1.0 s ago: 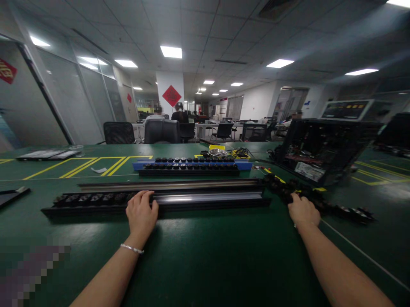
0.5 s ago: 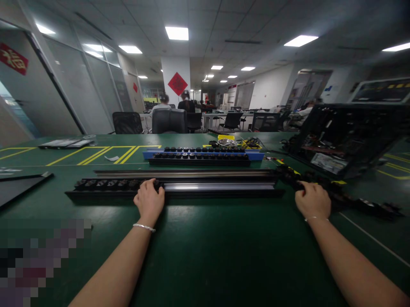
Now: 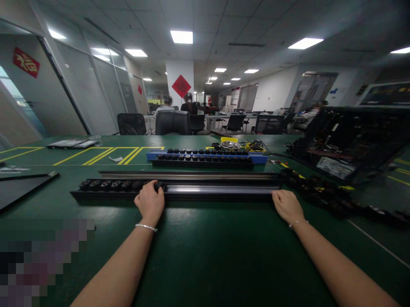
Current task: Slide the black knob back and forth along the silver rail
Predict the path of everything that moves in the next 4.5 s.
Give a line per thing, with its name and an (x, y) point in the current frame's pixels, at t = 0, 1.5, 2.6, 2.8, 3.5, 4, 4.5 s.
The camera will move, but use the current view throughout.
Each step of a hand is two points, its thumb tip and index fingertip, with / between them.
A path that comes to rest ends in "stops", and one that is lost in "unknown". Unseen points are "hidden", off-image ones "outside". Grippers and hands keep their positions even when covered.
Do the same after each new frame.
black knob: (158, 186) (167, 187) (178, 187) (179, 186) (190, 187) (197, 187) (201, 186)
left hand: (160, 188)/(156, 182) (169, 188)/(167, 184) (178, 191)/(174, 184) (177, 191)/(174, 185) (182, 196)/(184, 190) (185, 202)/(192, 191) (186, 206)/(195, 191)
right hand: (274, 193)/(271, 199) (273, 192)/(271, 199) (273, 192)/(271, 199) (273, 192)/(270, 199) (265, 190)/(262, 187) (207, 187)/(208, 179) (198, 188)/(201, 183)

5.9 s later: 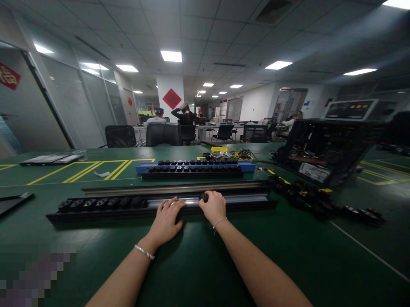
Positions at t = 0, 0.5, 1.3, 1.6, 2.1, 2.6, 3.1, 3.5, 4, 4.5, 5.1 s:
black knob: (205, 197) (213, 197) (225, 196) (227, 196) (233, 195) (238, 195) (244, 194) (248, 194) (255, 194) (263, 193) (271, 192)
right hand: (203, 199)/(204, 196) (211, 199)/(212, 196) (222, 198)/(223, 195) (225, 198)/(225, 194) (231, 198)/(231, 194) (235, 198)/(236, 192) (241, 197)/(242, 192) (245, 197)/(247, 192) (252, 196)/(253, 192) (261, 195)/(262, 191) (268, 195)/(271, 190)

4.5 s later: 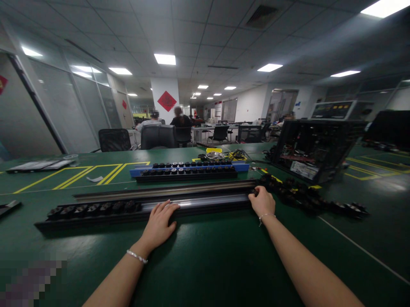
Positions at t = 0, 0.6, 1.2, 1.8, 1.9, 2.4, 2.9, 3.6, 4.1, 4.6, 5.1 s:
black knob: (256, 192) (264, 191) (271, 191) (294, 204) (296, 208) (300, 207) hidden hidden hidden hidden hidden
black knob: (129, 206) (129, 206) (129, 206) (129, 206) (130, 205) (134, 205) (135, 204) (142, 204) (148, 204) (154, 204) (158, 202)
left hand: (172, 222)/(180, 208) (172, 222)/(179, 207) (172, 222)/(179, 207) (155, 207)/(151, 197) (146, 206)/(139, 197) (133, 207)/(131, 199) (135, 206)/(133, 200) (145, 205)/(142, 199) (151, 204)/(148, 200) (157, 205)/(155, 200) (160, 205)/(154, 199)
right hand: (253, 194)/(255, 190) (260, 194)/(264, 189) (268, 192)/(272, 188) (291, 206)/(291, 199) (293, 209)/(292, 205) (298, 210)/(298, 202) (245, 197)/(243, 189) (239, 198)/(236, 193) (239, 198)/(236, 193) (226, 202)/(223, 195) (198, 208)/(196, 198)

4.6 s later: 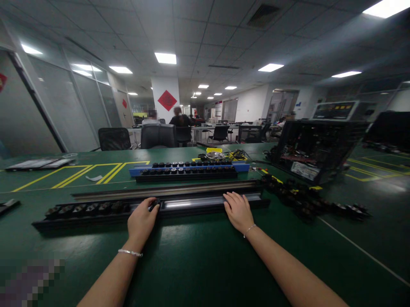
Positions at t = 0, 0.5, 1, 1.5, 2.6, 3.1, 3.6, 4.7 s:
black knob: (154, 204) (157, 202) (162, 202) (168, 201) (176, 200) (185, 200) (190, 198) (208, 198)
left hand: (156, 205)/(154, 200) (159, 205)/(154, 199) (157, 205)/(156, 203) (160, 206)/(163, 203) stops
right hand: (227, 202)/(223, 195) (198, 208)/(196, 198) (173, 206)/(173, 195) (168, 207)/(170, 197) (176, 203)/(177, 197) (184, 203)/(185, 196) (189, 202)/(190, 195) (207, 201)/(209, 191)

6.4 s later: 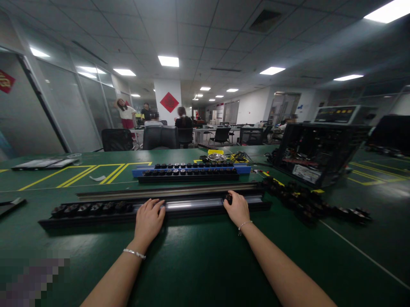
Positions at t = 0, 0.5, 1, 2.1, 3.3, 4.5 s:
black knob: (229, 198) (233, 197) (239, 197) (254, 196) (268, 193) (289, 197)
left hand: (163, 208)/(163, 202) (163, 208)/(163, 202) (163, 208)/(163, 201) (163, 208)/(163, 202) (162, 208)/(162, 201) (140, 206)/(135, 200)
right hand: (227, 200)/(228, 193) (232, 200)/(233, 192) (238, 199)/(239, 192) (253, 198)/(254, 191) (268, 196)/(270, 190) (288, 200)/(291, 193)

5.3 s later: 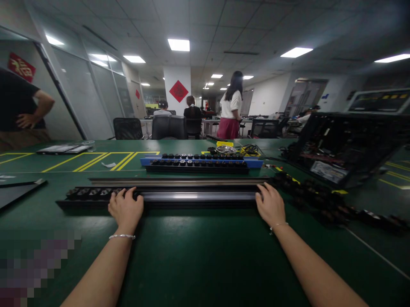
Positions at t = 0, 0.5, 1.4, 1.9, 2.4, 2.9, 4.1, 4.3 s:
black knob: (128, 193) (128, 194) (140, 194) (144, 195) (155, 194) (159, 195) (182, 195) (186, 193)
left hand: (138, 195)/(133, 189) (132, 193)/(125, 189) (145, 192)/(137, 187) (151, 192)/(144, 188) (160, 193)/(154, 189) (166, 194)/(160, 189) (175, 200)/(176, 192) (176, 202)/(180, 193)
right hand: (261, 192)/(260, 185) (251, 197)/(250, 195) (247, 202)/(247, 201) (247, 202)/(248, 201) (247, 202)/(248, 201) (247, 202)/(248, 201) (186, 198)/(189, 190) (184, 197)/(190, 190)

